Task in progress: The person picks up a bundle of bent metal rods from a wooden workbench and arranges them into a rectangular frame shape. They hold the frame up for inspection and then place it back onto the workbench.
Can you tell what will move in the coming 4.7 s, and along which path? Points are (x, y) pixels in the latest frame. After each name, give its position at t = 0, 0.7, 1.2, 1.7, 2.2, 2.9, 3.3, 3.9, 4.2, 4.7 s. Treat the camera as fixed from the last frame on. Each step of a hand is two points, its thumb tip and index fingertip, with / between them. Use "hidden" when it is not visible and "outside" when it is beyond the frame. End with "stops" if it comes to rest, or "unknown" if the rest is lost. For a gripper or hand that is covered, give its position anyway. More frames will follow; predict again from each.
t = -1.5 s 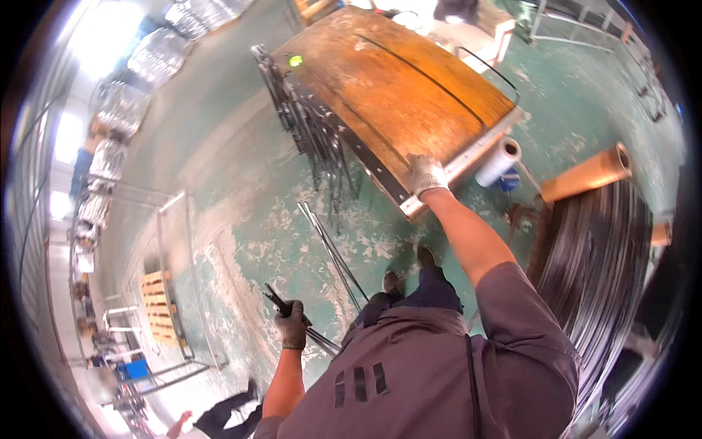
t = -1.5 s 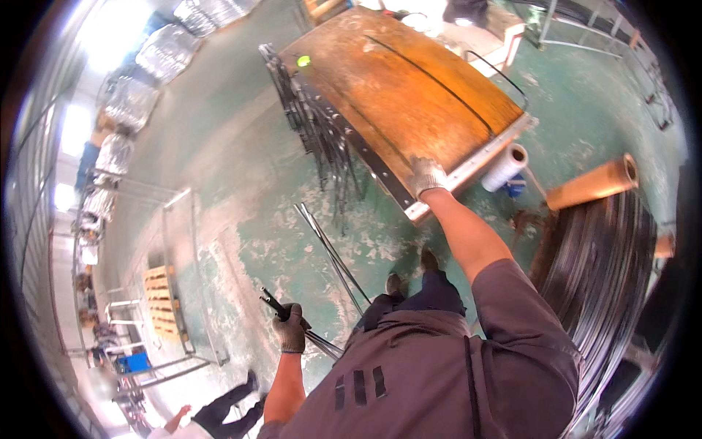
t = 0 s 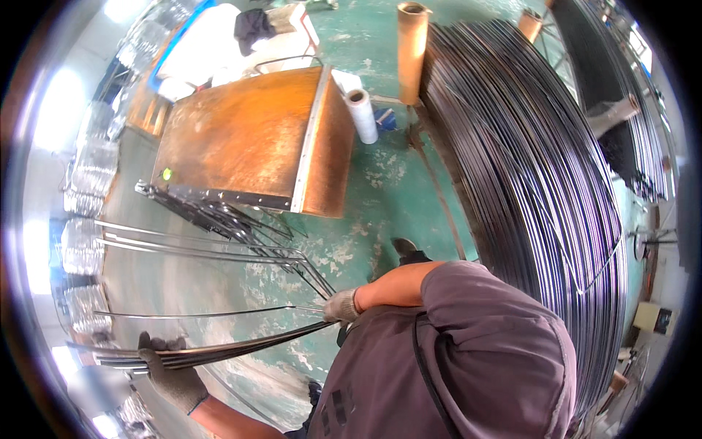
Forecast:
bundle of bent black metal rods: (236, 349) (265, 337) (304, 359) (302, 363) (317, 349) (321, 321) (327, 311) (312, 312) stops
U-shaped black metal rod: (554, 236) (587, 256) (494, 132) (255, 135) (254, 107) (271, 102) stops
left hand: (143, 347)/(147, 331) (217, 321)/(223, 325) (275, 340)/(279, 341) (306, 351)/(309, 351) (318, 331)/(322, 331) (326, 304)/(331, 306) (330, 297)/(333, 298) (318, 295)/(322, 297) stops
right hand: (344, 322)/(337, 319) (579, 226)/(581, 225) (558, 21)/(538, 11) (230, 86)/(237, 81) (243, 180)/(246, 175) (310, 141)/(311, 138) (307, 150)/(307, 147) (307, 153)/(307, 150) (308, 150)/(308, 147) (308, 125)/(304, 118)

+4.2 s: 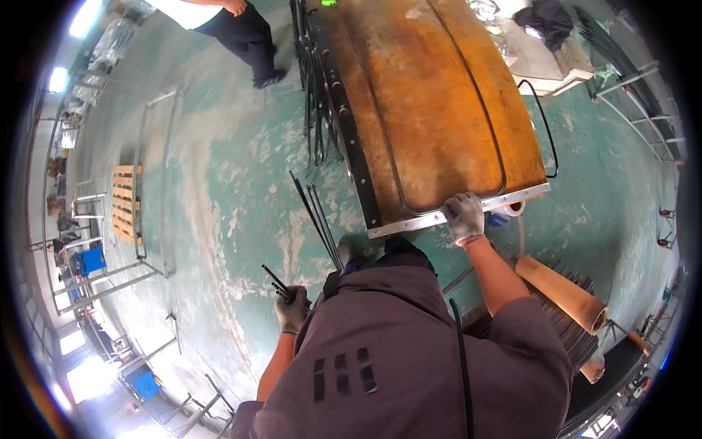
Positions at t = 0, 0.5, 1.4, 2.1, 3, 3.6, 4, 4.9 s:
U-shaped black metal rod: (490, 123) (488, 118) (488, 121) (481, 117) (478, 119) (474, 123) (471, 119) (471, 125)
right hand: (447, 207)/(451, 205) (477, 190)/(484, 183) (429, 214)/(432, 213) (411, 218)/(413, 216) (407, 219)/(408, 216) (404, 220)/(403, 218) stops

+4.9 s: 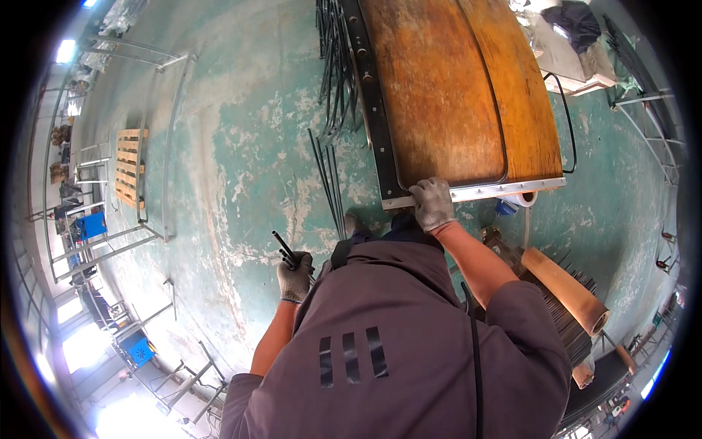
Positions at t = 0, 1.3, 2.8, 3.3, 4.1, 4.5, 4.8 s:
right hand: (417, 196)/(414, 192) (402, 190)/(410, 187) (490, 158)/(494, 151) (428, 192)/(433, 192) (425, 194)/(428, 194) stops

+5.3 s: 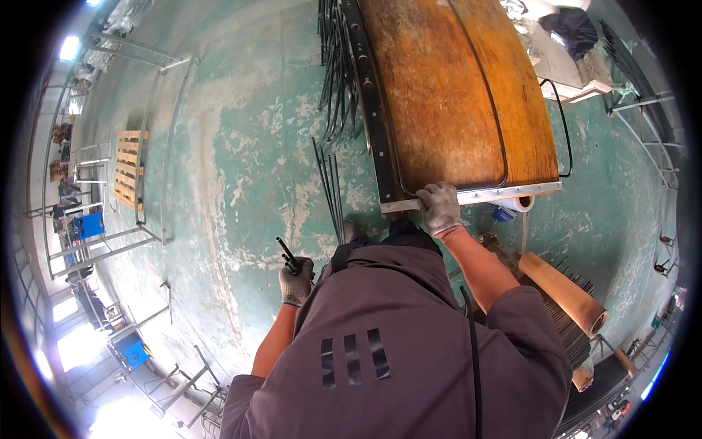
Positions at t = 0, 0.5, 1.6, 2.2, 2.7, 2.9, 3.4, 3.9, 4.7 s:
U-shaped black metal rod: (496, 112) (496, 111) (490, 98) (492, 110) (493, 110) (493, 110) (492, 102) (493, 102) (510, 98)
right hand: (421, 200)/(421, 197) (423, 203)/(417, 196) (412, 182)/(414, 179) (411, 184)/(409, 182) (403, 186)/(402, 180) (404, 185)/(402, 178) (409, 181)/(409, 174) (504, 170)/(510, 167) (516, 153)/(521, 155)

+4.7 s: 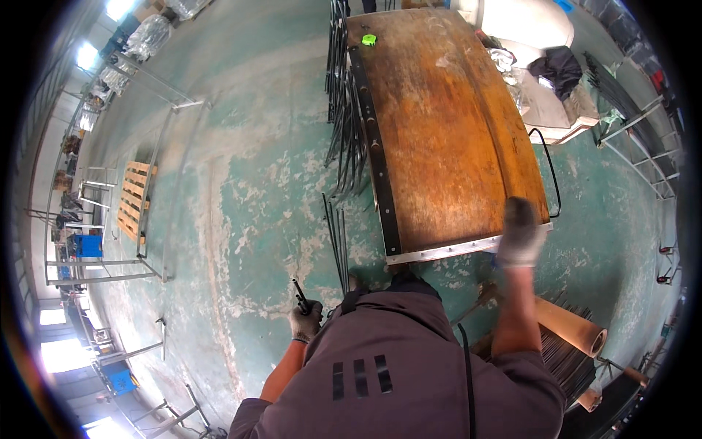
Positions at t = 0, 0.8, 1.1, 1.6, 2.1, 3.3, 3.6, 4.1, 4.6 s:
U-shaped black metal rod: (500, 154) (488, 154) (485, 156) (488, 163) (484, 157) (483, 150) stops
left hand: (318, 304)/(319, 306) (311, 311)/(312, 314) (312, 312)/(313, 315) (312, 308)/(313, 310) (319, 308)/(319, 311) (314, 305)/(315, 308) (310, 307)/(312, 309) (308, 311)/(309, 314) (305, 314)/(305, 316)
right hand: (507, 202)/(512, 203) (412, 244)/(415, 234) (411, 247)/(411, 237) (445, 245)/(448, 245) (440, 246)/(443, 246) (439, 246)/(442, 246) (435, 251)/(438, 249) (413, 284)/(417, 282) (409, 289)/(414, 286)

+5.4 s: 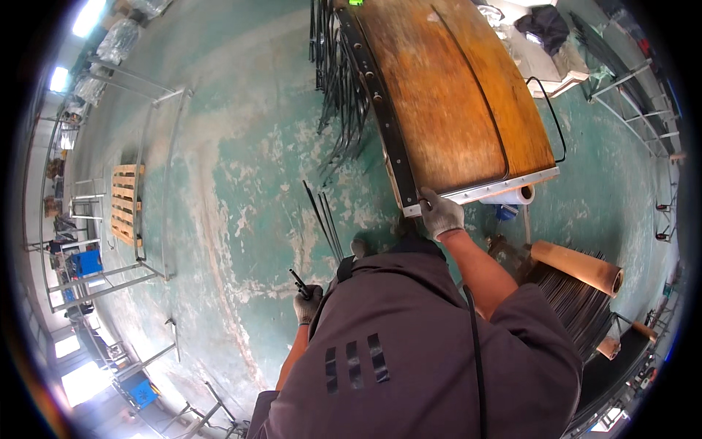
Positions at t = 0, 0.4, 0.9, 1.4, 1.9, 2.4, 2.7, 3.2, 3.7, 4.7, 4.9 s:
bundle of bent black metal rods: (303, 289) (303, 289) (301, 288) (310, 286) (313, 281) (314, 284) (313, 283) (314, 275) stops
U-shaped black metal rod: (489, 108) (490, 110) (492, 114) (494, 119) (488, 104) (488, 102) (488, 98) (483, 92) stops
left hand: (317, 288)/(317, 289) (317, 288)/(318, 289) (319, 286)/(319, 287) (328, 285)/(328, 287) (331, 280)/(333, 282) (331, 282)/(334, 284) (330, 284)/(332, 288) (330, 279)/(332, 283) stops
right hand: (422, 200)/(424, 190) (430, 205)/(430, 197) (461, 208)/(460, 194) (462, 206)/(462, 194) (460, 205)/(463, 197) (431, 214)/(435, 201) (421, 205)/(429, 201) (419, 201)/(426, 197) stops

